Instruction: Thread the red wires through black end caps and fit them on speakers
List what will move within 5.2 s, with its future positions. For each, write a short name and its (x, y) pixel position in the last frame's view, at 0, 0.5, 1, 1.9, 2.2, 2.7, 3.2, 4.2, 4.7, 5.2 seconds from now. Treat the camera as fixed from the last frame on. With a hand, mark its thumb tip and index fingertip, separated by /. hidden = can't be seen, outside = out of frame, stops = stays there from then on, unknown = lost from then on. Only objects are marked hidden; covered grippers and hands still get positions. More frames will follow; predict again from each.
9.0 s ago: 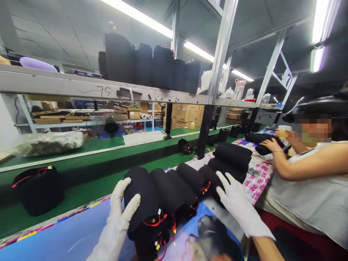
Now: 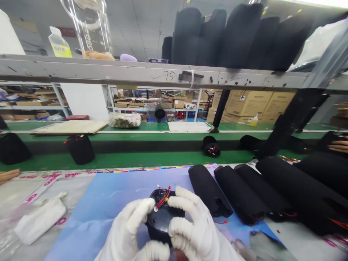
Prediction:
black cylindrical speaker with red wires: (163, 215) (174, 218) (174, 215) (172, 216) (173, 220) (174, 218) (172, 218) (128, 148) stops
black cylindrical speaker with red wires: (209, 190) (209, 190) (209, 190) (209, 190) (209, 190) (209, 190) (209, 190) (191, 204) (170, 230) (161, 228)
left hand: (157, 239)/(149, 208) (157, 237)/(156, 232) (166, 233)/(164, 236) (166, 229)/(168, 243) (169, 247)/(161, 214) (164, 228)/(149, 206) (174, 245)/(152, 194) (150, 169)/(137, 157) (149, 205)/(155, 196) (139, 205)/(156, 202)
right hand: (168, 232)/(169, 233) (208, 216)/(204, 201) (175, 237)/(178, 237) (207, 224)/(202, 224) (182, 217)/(181, 232) (201, 227)/(188, 203) (192, 203)/(184, 182) (188, 209)/(191, 176) (177, 204)/(169, 195) (226, 210)/(214, 202)

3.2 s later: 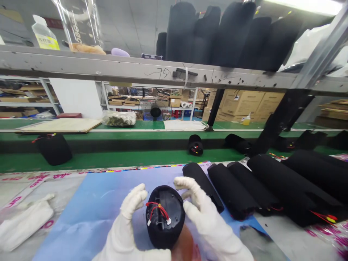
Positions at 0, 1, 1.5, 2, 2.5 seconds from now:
black cylindrical speaker with red wires: (165, 216) (122, 147) stops
black cylindrical speaker with red wires: (202, 185) (184, 201) (161, 228) (152, 227) (152, 233)
left hand: (166, 243)/(144, 192) (143, 168)/(130, 156) (141, 204)/(148, 195) (131, 205)/(148, 201) (155, 234)/(146, 202)
right hand: (185, 201)/(177, 180) (181, 207)/(184, 174) (169, 202)/(162, 193) (217, 207)/(206, 199) (210, 209)/(200, 197)

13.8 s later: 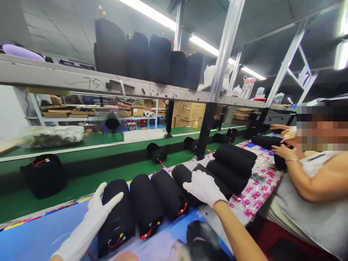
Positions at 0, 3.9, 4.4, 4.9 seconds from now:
black cylindrical speaker with red wires: (116, 215) outside outside outside
left hand: (119, 191)/(104, 183) outside unknown
right hand: (187, 184)/(193, 179) (94, 253)/outside outside outside

